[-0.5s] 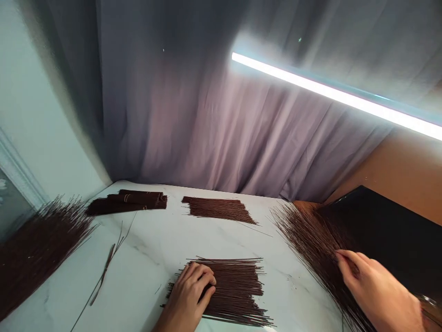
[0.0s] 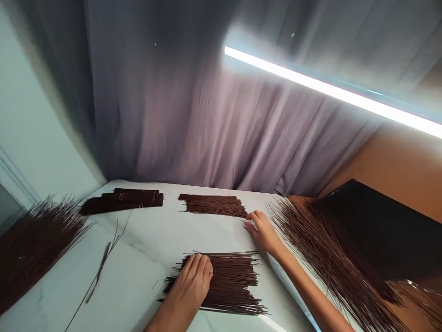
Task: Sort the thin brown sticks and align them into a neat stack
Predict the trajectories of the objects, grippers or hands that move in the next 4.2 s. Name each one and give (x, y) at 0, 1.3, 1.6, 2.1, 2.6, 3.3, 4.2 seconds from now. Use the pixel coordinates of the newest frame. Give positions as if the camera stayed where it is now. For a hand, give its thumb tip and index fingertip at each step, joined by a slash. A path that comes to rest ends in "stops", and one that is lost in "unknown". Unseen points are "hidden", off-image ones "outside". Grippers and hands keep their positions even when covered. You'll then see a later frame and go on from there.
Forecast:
thin brown stick: hidden hidden (193, 236) (186, 237) (185, 238) (199, 245) (192, 243)
left hand: (205, 266)/(212, 266) (201, 251)/(203, 262) (207, 253)/(208, 263) (205, 249)/(205, 260) (203, 248)/(204, 261) (216, 270)/(212, 289) (208, 258)/(207, 277)
right hand: (247, 221)/(247, 221) (243, 225)/(241, 230) (227, 274)/(221, 275) (225, 274)/(219, 275) (224, 275)/(217, 277) (223, 259)/(222, 269) (233, 270)/(230, 280)

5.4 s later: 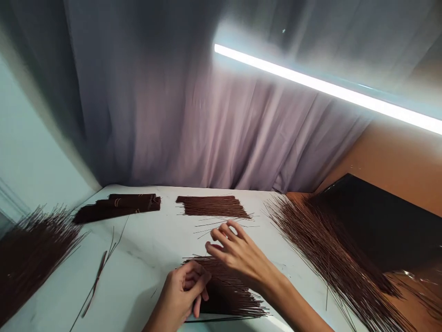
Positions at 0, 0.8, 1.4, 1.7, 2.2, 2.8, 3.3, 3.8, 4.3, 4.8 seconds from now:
thin brown stick: hidden hidden hidden hidden hidden (226, 254) (227, 253) (222, 253) (202, 239) (208, 246)
left hand: (213, 269)/(206, 281) (208, 264)/(206, 273) (210, 276)/(217, 282) (210, 272)/(214, 281) (204, 266)/(211, 265) (205, 271)/(209, 276) (203, 269)/(207, 277) (201, 263)/(204, 274) (199, 254)/(203, 261) (202, 253)/(204, 267)
right hand: (211, 249)/(208, 250) (198, 300)/(196, 279) unknown

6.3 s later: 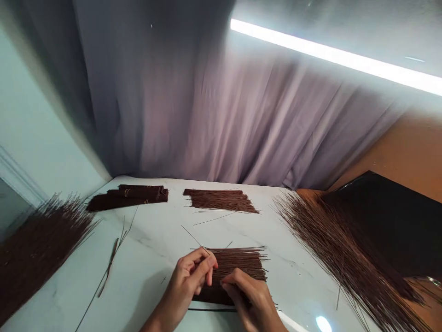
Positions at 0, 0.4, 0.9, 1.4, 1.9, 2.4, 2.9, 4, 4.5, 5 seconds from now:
thin brown stick: (225, 249) (225, 248) (224, 247) (223, 246) (234, 250) hidden hidden (226, 240) (219, 235) hidden
thin brown stick: (196, 241) (201, 241) (198, 240) (192, 235) (196, 241) hidden hidden hidden (211, 232) hidden
left hand: (214, 254)/(214, 269) (217, 257)/(211, 276) (216, 255)/(212, 274) (211, 250)/(214, 263) (218, 258)/(214, 270) (219, 258)/(212, 271) (217, 257)/(211, 269) (217, 259)/(214, 266) (214, 250)/(212, 257) (216, 282)/(219, 280)
right hand: (228, 282)/(223, 290) (232, 255)/(226, 261) (229, 257)/(224, 267) (239, 262)/(236, 271) (255, 239)/(252, 244) (216, 239)/(214, 240) (229, 241)/(229, 242) (255, 221)/(252, 231) (207, 280)/(204, 275) (326, 245)/(325, 241)

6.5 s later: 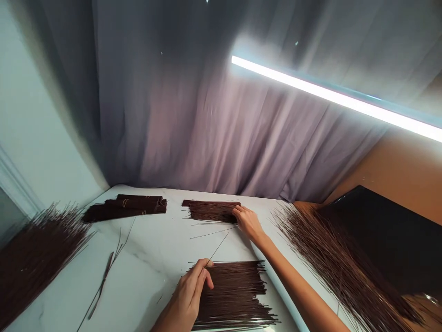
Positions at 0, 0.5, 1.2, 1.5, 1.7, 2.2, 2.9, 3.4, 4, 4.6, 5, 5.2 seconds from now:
thin brown stick: (218, 248) (206, 247) (211, 250) (213, 251) (214, 252) (216, 252) hidden hidden hidden hidden hidden hidden
thin brown stick: hidden hidden (188, 249) (190, 249) (190, 250) (190, 252) (211, 261) (208, 256) (204, 256) (193, 262) (198, 264) (198, 262)
left hand: (207, 267)/(215, 268) (206, 259)/(209, 262) (209, 262)/(214, 279) (209, 263)/(212, 279) (211, 263)/(212, 280) (211, 265)/(214, 284) (231, 293)/(229, 324) (230, 296)/(227, 323) (225, 282)/(223, 306) (225, 284)/(221, 296) (225, 287)/(218, 299) (225, 289)/(218, 301)
right hand: (230, 217)/(230, 210) (243, 210)/(242, 213) (230, 283)/(227, 288) (231, 283)/(228, 289) (232, 283)/(229, 288) (234, 283)/(233, 292) (237, 304)/(238, 318) (245, 312)/(247, 326) (246, 306)/(247, 320) (242, 303)/(243, 317) (260, 266)/(261, 276) (259, 259)/(259, 267)

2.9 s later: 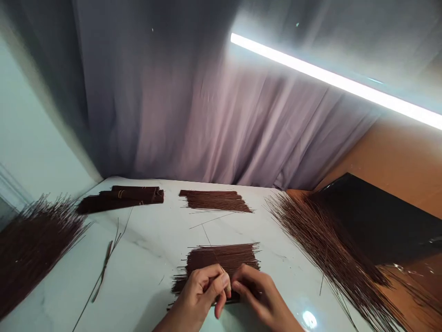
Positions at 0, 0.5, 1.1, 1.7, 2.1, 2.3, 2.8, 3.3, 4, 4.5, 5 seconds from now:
thin brown stick: (210, 244) (206, 241) (203, 240) (192, 246) (197, 248) (197, 247) hidden hidden hidden (222, 238) hidden
left hand: (229, 271)/(227, 297) (228, 273)/(225, 297) (223, 262)/(222, 283) (223, 264)/(219, 275) (223, 267)/(217, 278) (223, 268)/(217, 279) (225, 264)/(214, 274) (222, 264)/(214, 276) (220, 262)/(214, 275) (214, 252)/(214, 262) (206, 219)/(205, 222)
right hand: (234, 280)/(235, 292) (242, 287)/(243, 299) (243, 282)/(243, 294) (239, 280)/(240, 291) (256, 247)/(256, 255) (255, 241)/(254, 248) (215, 250)/(216, 249) (242, 237)/(236, 230) (264, 227)/(256, 225) (223, 273)/(217, 287) (333, 247)/(331, 243)

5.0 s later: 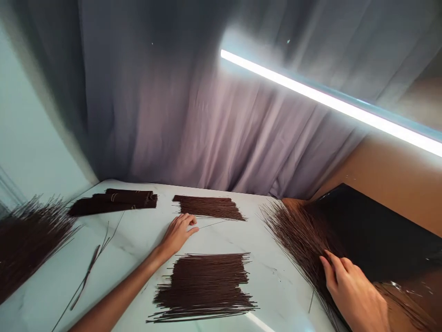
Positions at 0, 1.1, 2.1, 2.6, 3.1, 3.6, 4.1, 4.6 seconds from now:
thin brown stick: (209, 225) (204, 226) (205, 233) (217, 238) (216, 239) (217, 242) (218, 242) (213, 237)
left hand: (197, 226)/(196, 228) (203, 257)/(202, 264) (201, 250)/(202, 260) (207, 254)/(206, 269) (209, 256)/(207, 269) (208, 258)/(208, 271) (208, 258)/(207, 270) (204, 255)/(204, 264)
right hand: (324, 260)/(324, 256) (219, 232)/(219, 225) (222, 264)/(221, 270) (225, 262)/(223, 270) (224, 262)/(225, 269) (220, 266)/(219, 266) (219, 264)/(221, 269) (246, 247)/(245, 254)

